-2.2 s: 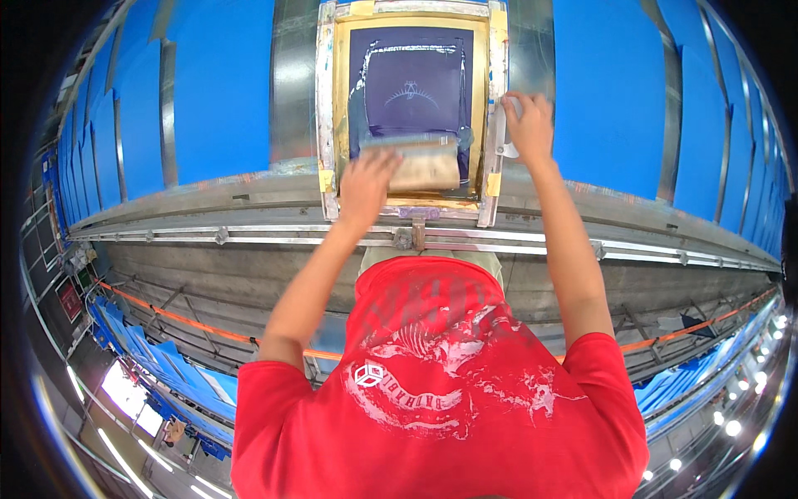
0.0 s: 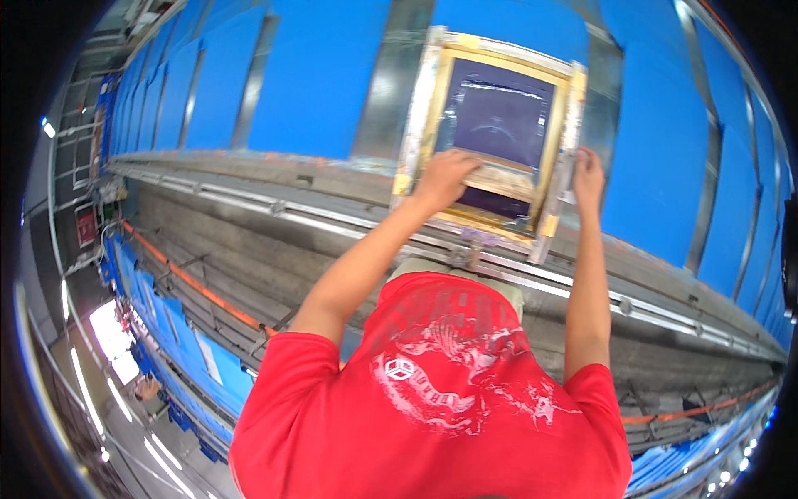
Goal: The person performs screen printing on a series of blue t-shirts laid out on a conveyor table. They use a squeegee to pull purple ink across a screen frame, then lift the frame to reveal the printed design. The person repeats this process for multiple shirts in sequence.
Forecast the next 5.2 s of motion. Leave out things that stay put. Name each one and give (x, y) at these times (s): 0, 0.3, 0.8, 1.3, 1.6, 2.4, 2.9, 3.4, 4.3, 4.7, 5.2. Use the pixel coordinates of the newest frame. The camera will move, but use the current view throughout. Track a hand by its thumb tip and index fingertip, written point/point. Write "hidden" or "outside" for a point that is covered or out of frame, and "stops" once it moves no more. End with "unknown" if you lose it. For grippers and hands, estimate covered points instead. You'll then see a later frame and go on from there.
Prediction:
screen printing frame with purple mesh: (491, 140) (432, 118) (336, 110) (333, 118) (333, 118) (333, 118) (333, 118) (354, 118) (238, 120) stops
wooden squeegee: (493, 178) (437, 166) (331, 155) (326, 165) (348, 75) (334, 136) (352, 88) (341, 150) (230, 158) (230, 149) (235, 138)
left hand: (457, 178)/(478, 164) (404, 179)/(426, 155) (303, 169)/(318, 147) (302, 170)/(317, 154) (323, 86)/(337, 76) (314, 138)/(327, 128) (327, 95)/(342, 82) (318, 158)/(331, 141) (220, 170)/(223, 155) (220, 156)/(226, 146) (225, 140)/(231, 131)
right hand: (580, 153)/(584, 150) (540, 115)/(545, 114) (407, 111)/(410, 109) (405, 114)/(418, 108) (362, 88)/(371, 72) (364, 149)/(357, 128) (374, 100)/(373, 84) (425, 115)/(436, 110) (272, 105)/(279, 104) (260, 110)/(270, 99) (250, 145)/(247, 129)

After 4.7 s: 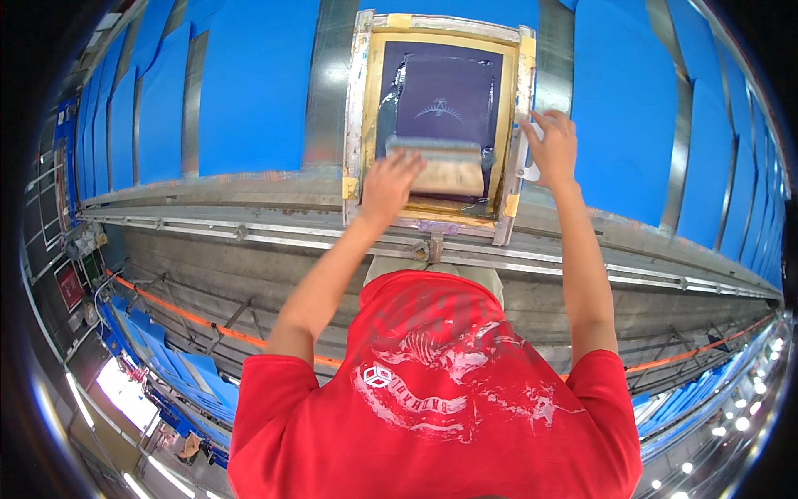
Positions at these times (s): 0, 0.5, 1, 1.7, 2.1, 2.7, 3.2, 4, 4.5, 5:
screen printing frame with purple mesh: (438, 121) (438, 121) (438, 121) (438, 121) (441, 119) (273, 115) (268, 124) (251, 121) stops
wooden squeegee: (435, 168) (441, 149) (441, 128) (444, 153) (444, 168) (284, 163) (266, 200) (263, 149) (262, 156) (270, 151)
left hand: (405, 178)/(423, 161) (406, 149)/(430, 136) (410, 132)/(428, 119) (410, 152)/(428, 142) (412, 173)/(432, 156) (266, 179)/(273, 156) (250, 207)/(257, 190) (245, 150)/(254, 136) (244, 156)/(254, 145) (251, 152)/(261, 143)
right hand: (520, 122)/(528, 108) (479, 167)/(476, 142) (482, 151)/(478, 125) (480, 174)/(478, 148) (536, 118)/(542, 115) (363, 91)/(370, 90) (342, 103)/(350, 104) (293, 149)/(280, 130) (291, 161)/(280, 141) (296, 157)/(288, 138)

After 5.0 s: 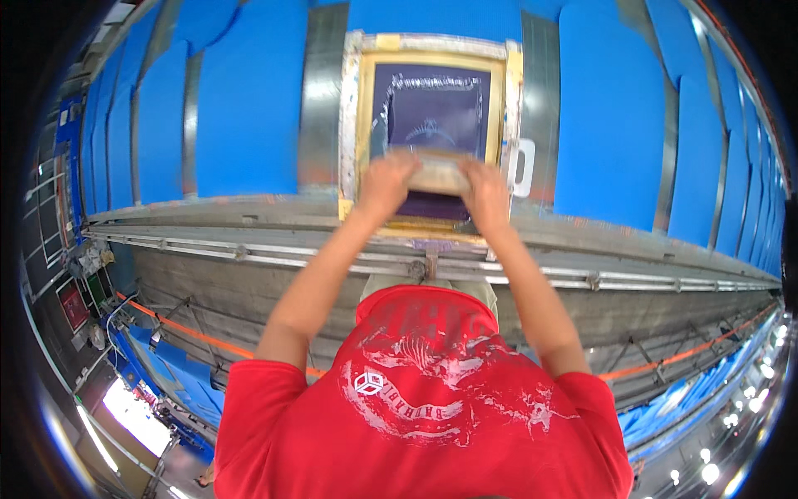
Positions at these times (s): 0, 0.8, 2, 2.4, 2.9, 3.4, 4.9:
screen printing frame with purple mesh: (430, 135) (330, 134) (234, 152) stops
wooden squeegee: (433, 173) (349, 188) (262, 132) (258, 116) (258, 133) (263, 186) (173, 191)
left hand: (400, 171)/(417, 162) (320, 207)/(328, 182) (244, 143)/(252, 131) (241, 128)/(249, 115) (241, 143)/(248, 129) (248, 192)/(255, 179) (166, 198)/(168, 187)
right hand: (467, 184)/(463, 162) (436, 105)/(442, 103) (288, 141)/(280, 121) (286, 123)/(278, 108) (286, 135)/(276, 120) (282, 192)/(280, 171) (178, 157)/(186, 142)

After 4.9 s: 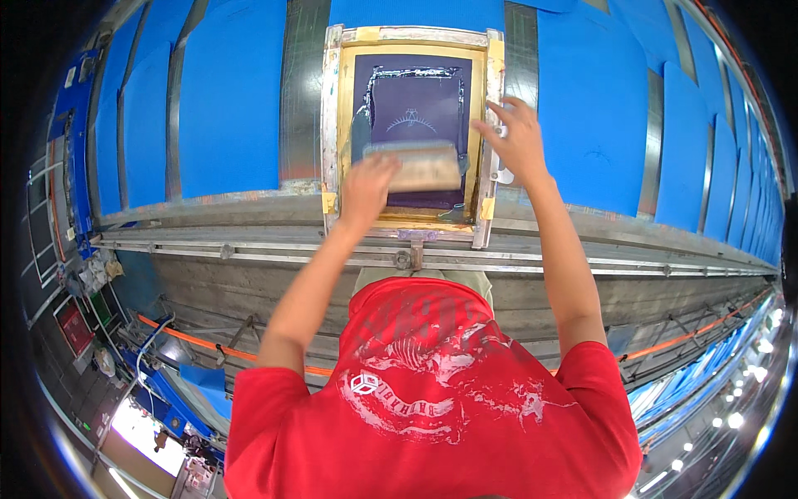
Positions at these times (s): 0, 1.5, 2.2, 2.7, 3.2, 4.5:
screen printing frame with purple mesh: (411, 130) (411, 130) (402, 126) (262, 135) (157, 166) (157, 166)
wooden squeegee: (413, 168) (417, 136) (407, 180) (262, 186) (261, 192) (256, 136)
left hand: (382, 178)/(400, 161) (390, 137)/(405, 127) (376, 197)/(388, 171) (239, 204)/(243, 182) (243, 202)/(249, 185) (237, 146)/(245, 129)
right hand: (476, 122)/(489, 107) (454, 149)/(447, 129) (507, 106)/(507, 104) (322, 112)/(326, 110) (314, 121)/(324, 110) (286, 142)/(275, 121)

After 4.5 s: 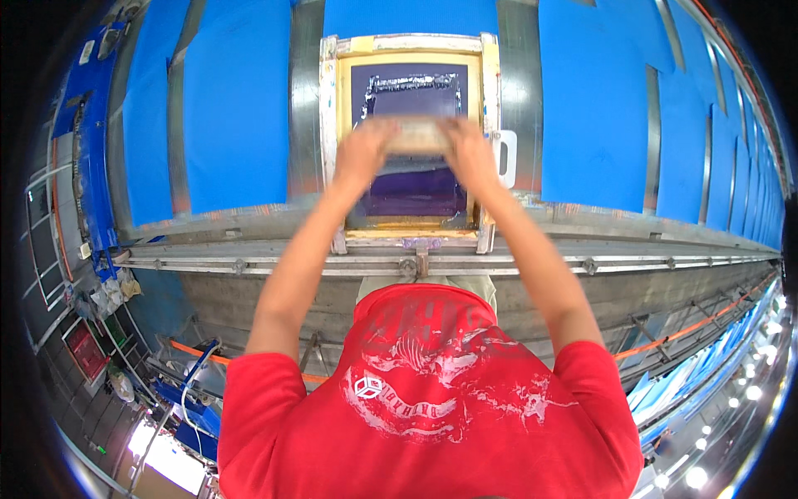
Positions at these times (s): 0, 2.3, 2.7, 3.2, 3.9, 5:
screen printing frame with purple mesh: (410, 137) (410, 137) (410, 137) (410, 137) (410, 137) (165, 176)
wooden squeegee: (414, 135) (252, 179) (256, 180) (256, 159) (261, 193) (174, 217)
left hand: (381, 144)/(400, 125) (231, 190)/(241, 172) (236, 187)/(245, 174) (237, 166)/(246, 149) (240, 199)/(249, 185) (165, 232)/(164, 215)
right hand: (452, 147)/(442, 123) (295, 134)/(307, 117) (285, 184)/(276, 169) (286, 162)/(277, 145) (287, 197)/(279, 180) (194, 159)/(196, 153)

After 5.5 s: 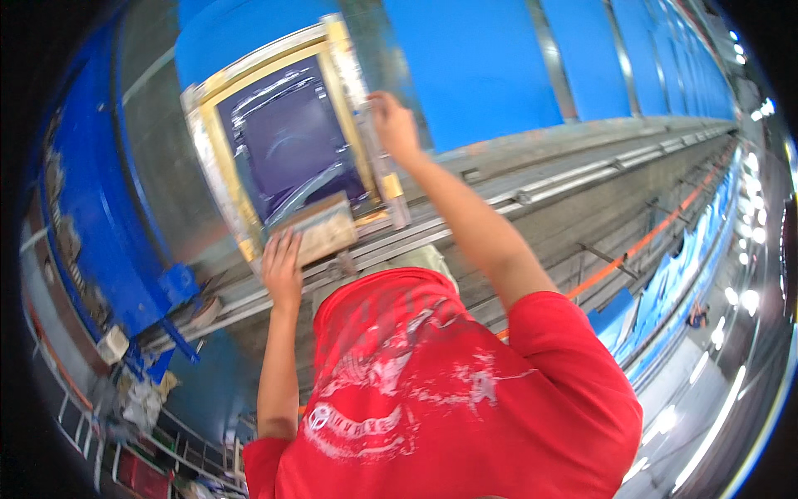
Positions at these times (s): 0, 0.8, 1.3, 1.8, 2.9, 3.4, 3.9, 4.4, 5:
screen printing frame with purple mesh: (292, 143) (294, 142) (294, 142) (294, 142) (292, 143) (215, 158) (117, 396) (168, 439) (155, 425)
wooden squeegee: (312, 232) (289, 164) (303, 188) (287, 97) (319, 207) (188, 240) (145, 433) (197, 449) (176, 432)
left hand: (287, 257)/(295, 229) (262, 178)/(269, 157) (273, 205)/(283, 183) (258, 118)/(270, 100) (297, 235)/(293, 214) (176, 272)/(197, 233) (155, 447)/(150, 423) (206, 459)/(208, 450) (182, 440)/(188, 432)
right hand: (375, 105)/(375, 102) (320, 157)/(319, 148) (336, 181)/(324, 165) (322, 102)/(312, 83) (386, 89)/(383, 85) (387, 35)/(383, 11) (79, 345)/(72, 318) (134, 418)/(140, 414) (129, 417)/(132, 413)

